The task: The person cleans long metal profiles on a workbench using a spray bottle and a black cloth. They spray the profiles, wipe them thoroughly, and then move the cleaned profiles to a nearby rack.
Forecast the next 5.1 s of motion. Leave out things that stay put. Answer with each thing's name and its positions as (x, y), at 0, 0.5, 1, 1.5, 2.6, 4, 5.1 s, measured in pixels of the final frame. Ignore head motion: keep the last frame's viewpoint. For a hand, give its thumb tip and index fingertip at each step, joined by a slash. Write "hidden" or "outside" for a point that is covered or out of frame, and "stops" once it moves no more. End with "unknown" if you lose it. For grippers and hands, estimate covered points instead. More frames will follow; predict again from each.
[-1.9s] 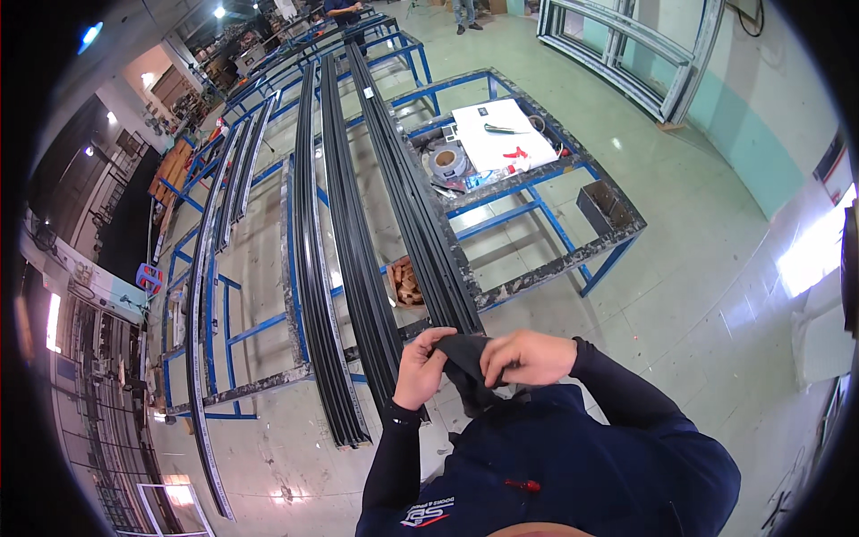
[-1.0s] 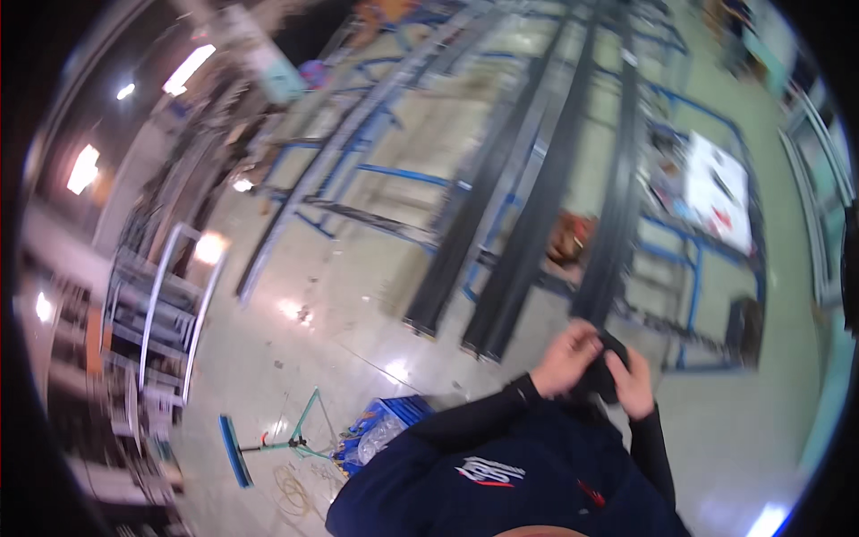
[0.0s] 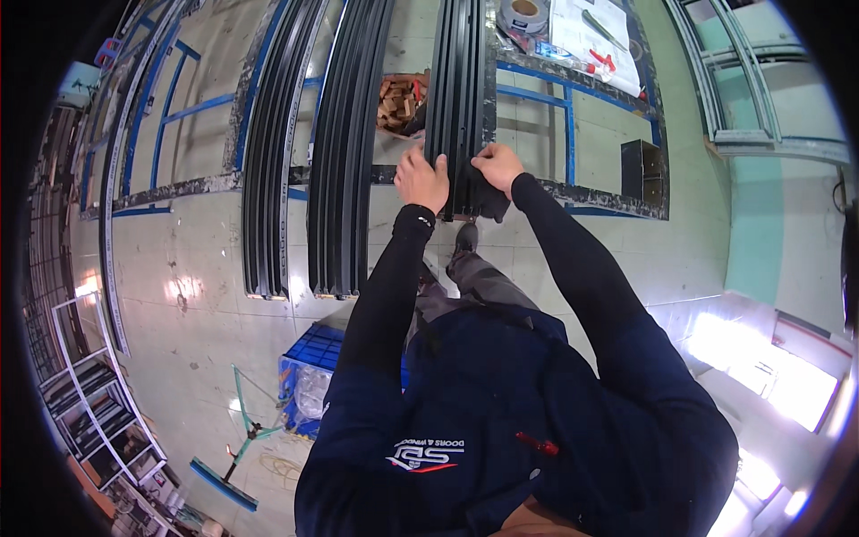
black cloth: (491, 199) (465, 202) (476, 189) (497, 192) (483, 177) (494, 173) (463, 247)
left hand: (441, 158)/(417, 147) (444, 160)/(421, 149) (444, 159)/(420, 150) (446, 160)/(422, 150) (447, 160)/(424, 149) (447, 160)/(424, 153) (444, 229)/(445, 223)
right hand: (475, 159)/(480, 155) (465, 172)/(475, 162) (465, 158)/(479, 151) (472, 121)/(485, 125) (479, 142)/(485, 134) (472, 105)/(484, 109) (465, 236)/(465, 225)

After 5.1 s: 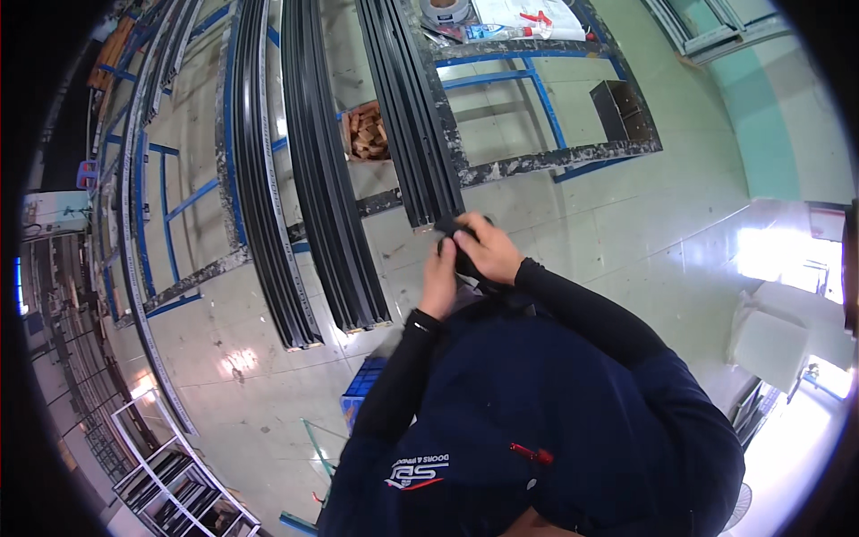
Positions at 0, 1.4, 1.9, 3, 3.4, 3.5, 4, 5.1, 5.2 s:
black cloth: (463, 248) (443, 267) (414, 190) (638, 205) (703, 186) (708, 171) (675, 84) (550, 3) (550, 3)
left hand: (440, 237)/(442, 230) (413, 265)/(406, 265) (411, 156)/(397, 135) (636, 225)/(637, 197) (715, 159)/(716, 160) (713, 153)/(708, 148) (696, 69)/(691, 71) outside outside
right hand: (460, 238)/(458, 227) (512, 257)/(511, 251) (533, 252)/(532, 248) (685, 207)/(663, 188) (720, 181)/(712, 168) (727, 157)/(726, 141) (714, 84)/(713, 72) outside outside

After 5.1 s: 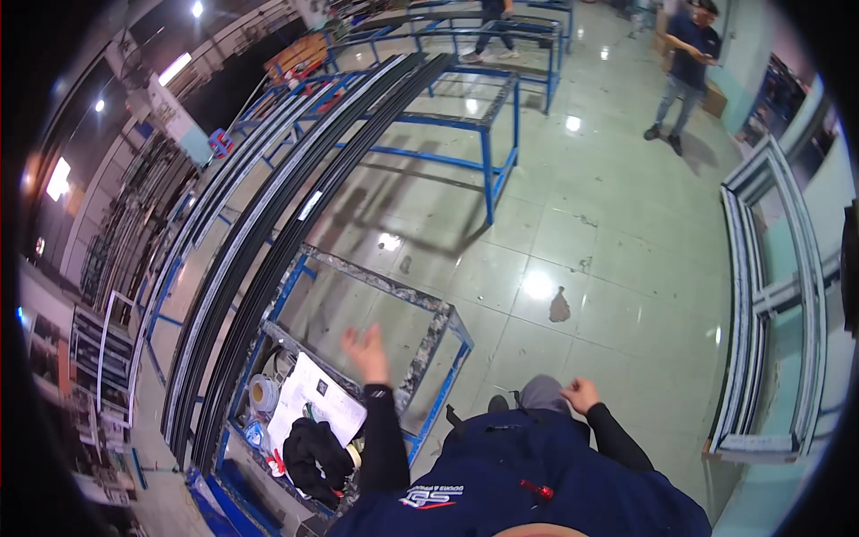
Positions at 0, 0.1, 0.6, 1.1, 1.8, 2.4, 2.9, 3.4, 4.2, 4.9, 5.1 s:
long black metal profile with branded tape: (262, 228) (262, 228) (262, 228) (262, 228) (312, 182) (308, 217) (316, 189) (315, 198) (333, 195) (322, 195) (309, 204)
left hand: (373, 329)/(346, 330) (406, 283)/(381, 278) (413, 220)/(406, 227) (346, 189)/(340, 198) (346, 185)/(322, 201) (350, 183)/(323, 198) (289, 195)/(280, 225) (258, 233)/(265, 258) (256, 244)/(253, 275) (253, 236)/(256, 261) (253, 234)/(252, 259)
right hand: (560, 393)/(572, 395) (581, 402)/(591, 402) (571, 237)/(578, 239) (430, 162)/(433, 163) (344, 132)/(337, 123) (332, 145)/(336, 145) (334, 135)/(334, 126) (340, 133)/(338, 123) (335, 146)/(337, 140) (330, 148)/(318, 137) (329, 143)/(319, 134)

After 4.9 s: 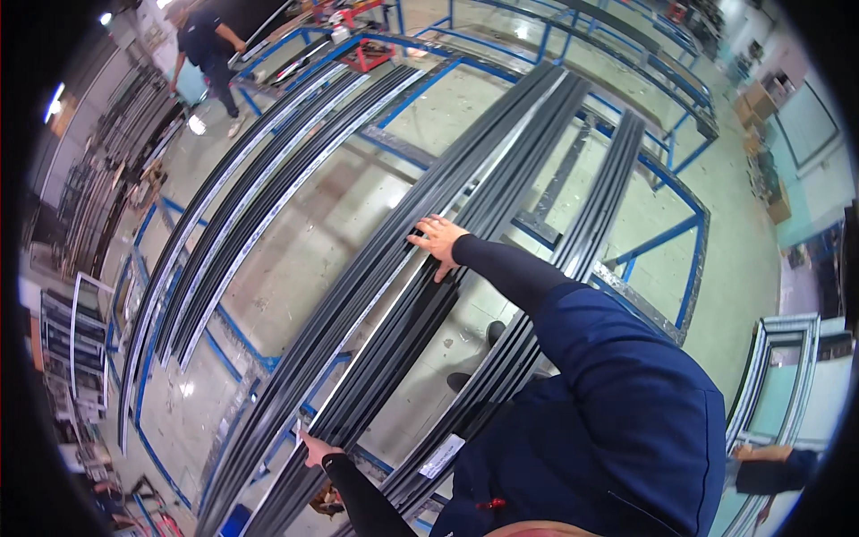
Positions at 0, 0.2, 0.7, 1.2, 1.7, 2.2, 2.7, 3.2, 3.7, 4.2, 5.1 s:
long black metal profile with branded tape: (400, 336) (380, 361) (361, 367) (368, 350) (368, 381) (361, 384) (480, 366) (620, 436) (695, 421) (725, 346) (720, 187)
left hand: (300, 429)/(308, 454) (299, 427)/(305, 457) (294, 411)/(298, 451) (293, 407)/(295, 448) (314, 464)/(326, 470) (294, 466)/(302, 462) outside/(287, 524) outside/(401, 529) (610, 464)/(607, 432) (737, 325)/(733, 314) (713, 137)/(710, 139)
right hand: (438, 281)/(409, 239) (439, 274)/(416, 240) (438, 261)/(424, 232) (432, 262)/(421, 229) (458, 278)/(457, 282) (470, 241)/(464, 239) (593, 273)/(582, 265) (746, 350)/(742, 338) (764, 406)/(760, 392) (776, 391)/(770, 382) (783, 282)/(776, 278)

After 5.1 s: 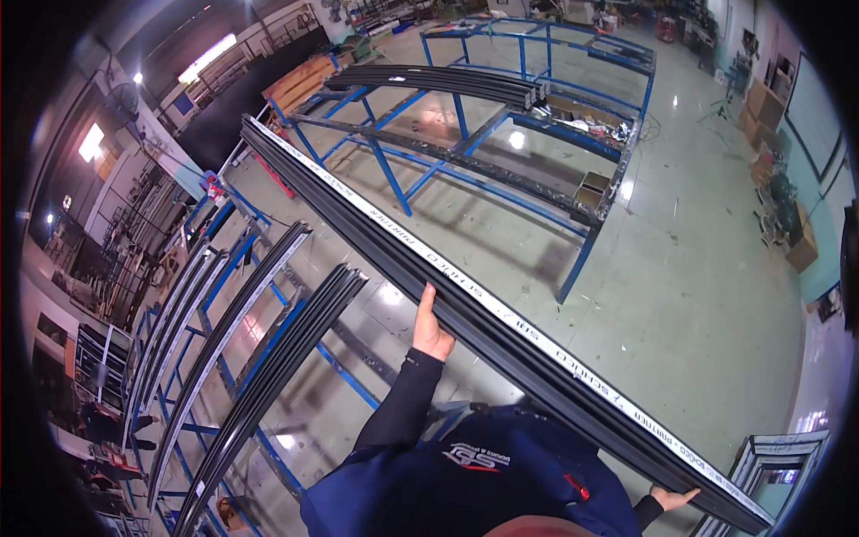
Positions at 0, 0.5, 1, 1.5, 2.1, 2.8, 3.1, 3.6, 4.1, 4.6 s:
long black metal profile with branded tape: (517, 349) (623, 252) (472, 153) (448, 138) (421, 140) (428, 142) stops
long black metal profile with white label: (429, 85) (429, 85) (429, 85) (429, 85) (429, 85) (465, 91) (464, 91) (469, 84) stops
left hand: (432, 283)/(448, 278) (417, 145)/(427, 146) (398, 115)/(409, 121) (381, 114)/(391, 119) (361, 123)/(367, 129) (449, 97)/(463, 83) (447, 98)/(461, 84) (447, 98)/(454, 77) (446, 98)/(460, 83) (452, 111)/(458, 94)
right hand: (702, 488)/(699, 472) (709, 313)/(703, 291) (626, 213)/(623, 213) (552, 164)/(553, 173) (486, 156)/(486, 158) (480, 138)/(492, 141) (478, 140)/(487, 144) (478, 140)/(487, 145) (477, 140)/(486, 144) (482, 128)/(500, 133)

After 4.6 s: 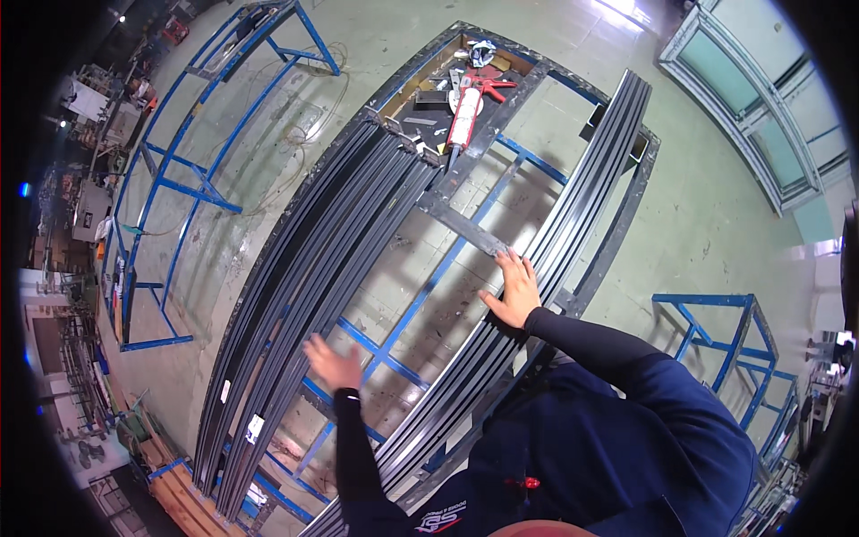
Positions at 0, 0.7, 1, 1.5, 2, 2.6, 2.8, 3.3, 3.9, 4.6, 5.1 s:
small flat metal plate: hidden (419, 119) (420, 117) (421, 114) (531, 181) (691, 154) (695, 129) (620, 78) (648, 98) (673, 114) (713, 196)
left hand: (359, 348)/(316, 334) (440, 345)/(435, 352) (439, 338)/(431, 348) (447, 334)/(442, 347) (447, 317)/(432, 324) (691, 158)/(686, 155) (696, 134)/(693, 134) (624, 84)/(627, 85) (651, 105)/(655, 105) (674, 115)/(676, 115) (713, 196)/(709, 199)
right hand: (483, 290)/(498, 256) (410, 124)/(410, 139) (425, 140)/(429, 137) (425, 127)/(426, 123) (548, 188)/(539, 188) (695, 164)/(691, 163) (701, 136)/(698, 137) (663, 80)/(657, 79) (629, 77)/(616, 82) (627, 79)/(617, 81) (640, 150)/(625, 145)

